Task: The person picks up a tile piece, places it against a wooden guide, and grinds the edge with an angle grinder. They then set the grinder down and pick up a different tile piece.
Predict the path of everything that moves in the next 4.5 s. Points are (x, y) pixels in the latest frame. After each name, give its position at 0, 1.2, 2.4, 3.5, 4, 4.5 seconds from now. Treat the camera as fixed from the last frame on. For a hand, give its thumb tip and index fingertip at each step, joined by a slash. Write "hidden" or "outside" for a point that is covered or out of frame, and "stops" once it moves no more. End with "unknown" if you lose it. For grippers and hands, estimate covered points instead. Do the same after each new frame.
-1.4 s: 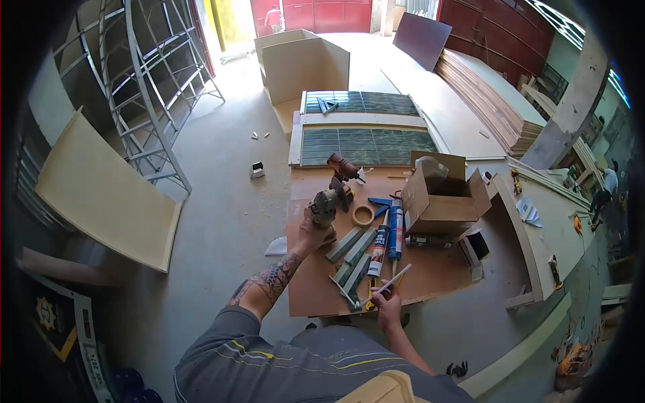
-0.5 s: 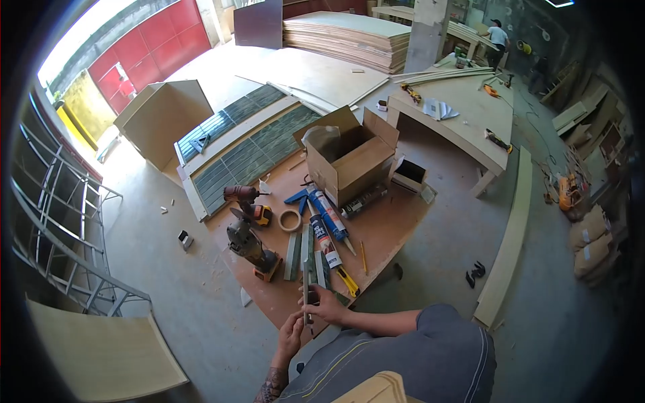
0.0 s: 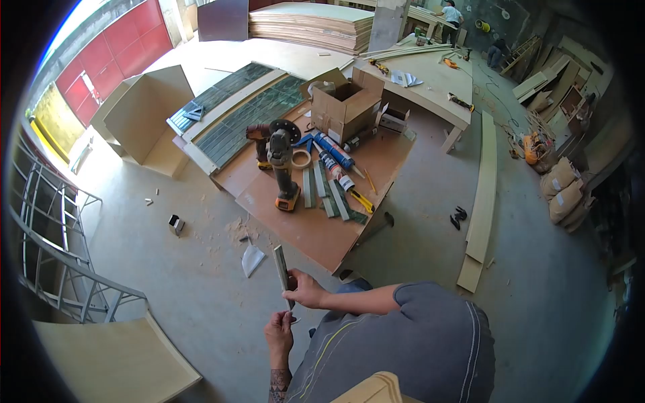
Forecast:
green marbled tile strip: (284, 277) (210, 175) (198, 130) (207, 134) stops
left hand: (287, 313)/(288, 313) (170, 249)/(171, 253) (186, 140)/(183, 134) (195, 142)/(194, 136) stops
right hand: (283, 292)/(285, 277) (203, 181)/(208, 181) (201, 132)/(203, 134) (210, 136)/(216, 136) (209, 132)/(216, 129) (212, 135)/(219, 135)

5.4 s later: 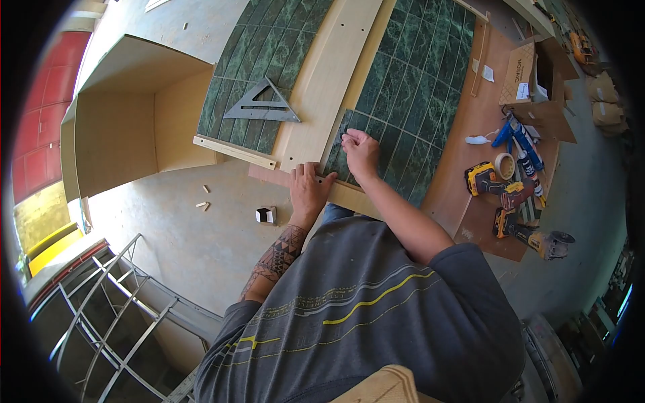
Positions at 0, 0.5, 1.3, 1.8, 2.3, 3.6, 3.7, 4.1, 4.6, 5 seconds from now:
yellow and black angle grinder: (533, 237) (533, 237) (533, 237) (533, 237) (533, 237) (533, 237) (533, 237) (533, 237) (535, 233) (522, 305)
green marbled tile strip: (336, 143) (339, 143) (337, 141) (335, 141) (335, 139) (496, 257) (509, 259) (520, 254) (517, 241) (496, 236)
left hand: (331, 175)/(317, 168) (325, 176)/(317, 176) (335, 164)/(333, 172) (338, 170)/(330, 169) (328, 168)/(333, 174) (492, 268)/(492, 260) (508, 274)/(512, 260) (509, 269)/(504, 252) (531, 224)/(522, 224) (521, 296)/(510, 302)
right hand: (344, 137)/(346, 131) (365, 100)/(359, 93) (349, 107)/(346, 107) (346, 106)/(345, 107) (341, 109)/(341, 111) (503, 274)/(505, 267) (511, 272)/(510, 266) (523, 258)/(520, 256) (521, 244)/(520, 241) (502, 238)/(500, 232)

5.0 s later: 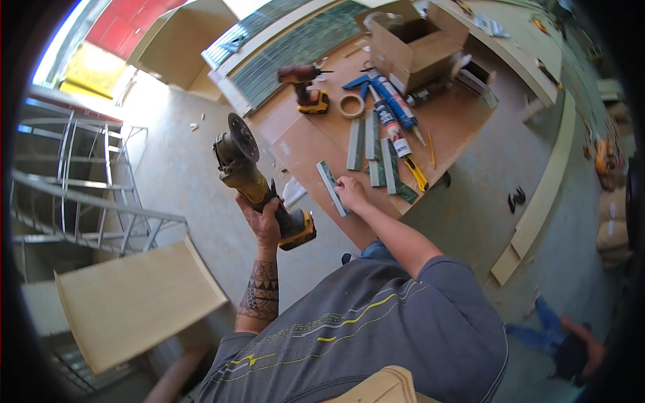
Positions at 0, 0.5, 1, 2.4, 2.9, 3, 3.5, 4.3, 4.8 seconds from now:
yellow and black angle grinder: (254, 184) (264, 283) (290, 276) (297, 237) (285, 213) (283, 210) (283, 206) (283, 200) (283, 200)
green marbled tile strip: (333, 188) (308, 200) (308, 200) (300, 193) stops
left hand: (273, 195)/(252, 184) (277, 286)/(276, 284) (301, 275)/(300, 275) (315, 236)/(309, 237) (301, 212)/(290, 213) (301, 212)/(287, 213) (299, 210)/(286, 210) (298, 203)/(283, 204) (299, 203)/(284, 205)
right hand: (335, 188)/(338, 185) (290, 312)/(279, 300) (343, 381)/(313, 376) (335, 208)/(310, 187) (318, 199)/(300, 181) stops

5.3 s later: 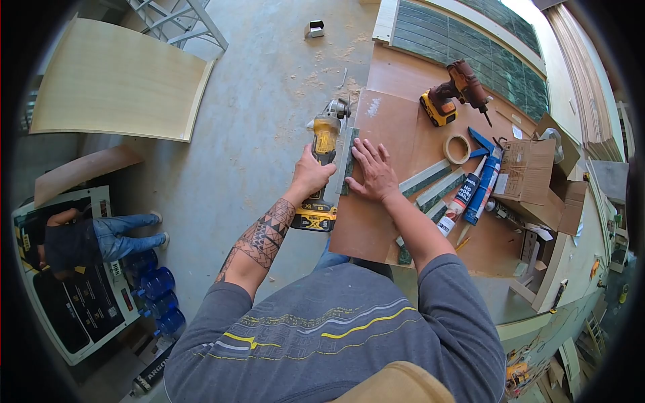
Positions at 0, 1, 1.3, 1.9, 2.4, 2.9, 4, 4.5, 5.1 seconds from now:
yellow and black angle grinder: (324, 148) (324, 147) (325, 147) (323, 150) (323, 152) (323, 152) (323, 158) stops
left hand: (332, 166)/(316, 147) (332, 166)/(315, 147) (331, 165)/(313, 146) (330, 169)/(316, 148) (330, 168)/(318, 149) (329, 169)/(315, 150) (329, 175)/(312, 156) (328, 178)/(310, 156) (328, 181)/(314, 160)

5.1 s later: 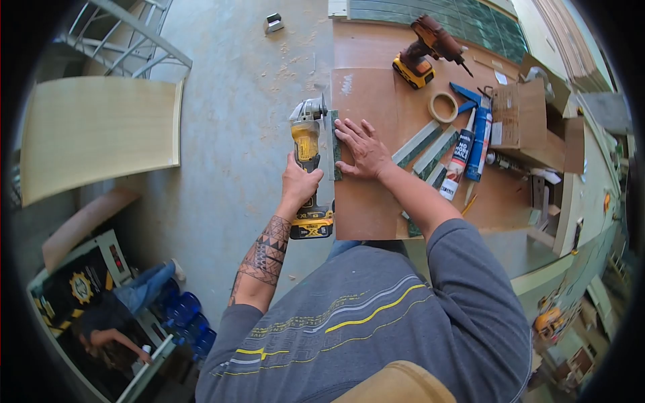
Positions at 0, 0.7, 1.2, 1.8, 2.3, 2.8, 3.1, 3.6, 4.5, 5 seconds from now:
yellow and black angle grinder: (306, 152) (307, 155) (307, 156) (306, 157) (305, 160) (306, 163) (307, 164) (308, 162) (309, 167) (308, 169)
left hand: (318, 170)/(299, 152) (318, 172)/(303, 156) (319, 173)/(303, 157) (317, 178)/(299, 161) (318, 180)/(303, 166) (319, 180)/(304, 163) (319, 182)/(301, 163) (321, 180)/(301, 164) (317, 184)/(299, 166) (320, 187)/(304, 170)

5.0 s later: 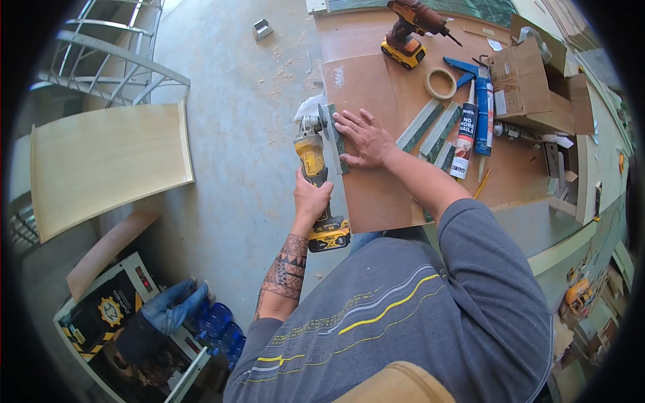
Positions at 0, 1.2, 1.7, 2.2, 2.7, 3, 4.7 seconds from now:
yellow and black angle grinder: (313, 166) (316, 173) (316, 174) (316, 178) (317, 176) (317, 178) (319, 185)
left hand: (327, 182)/(310, 168) (330, 189)/(307, 174) (330, 192)/(310, 176) (331, 194)/(314, 180) (331, 193)/(314, 179) (331, 195)/(312, 180) (333, 202)/(314, 186)

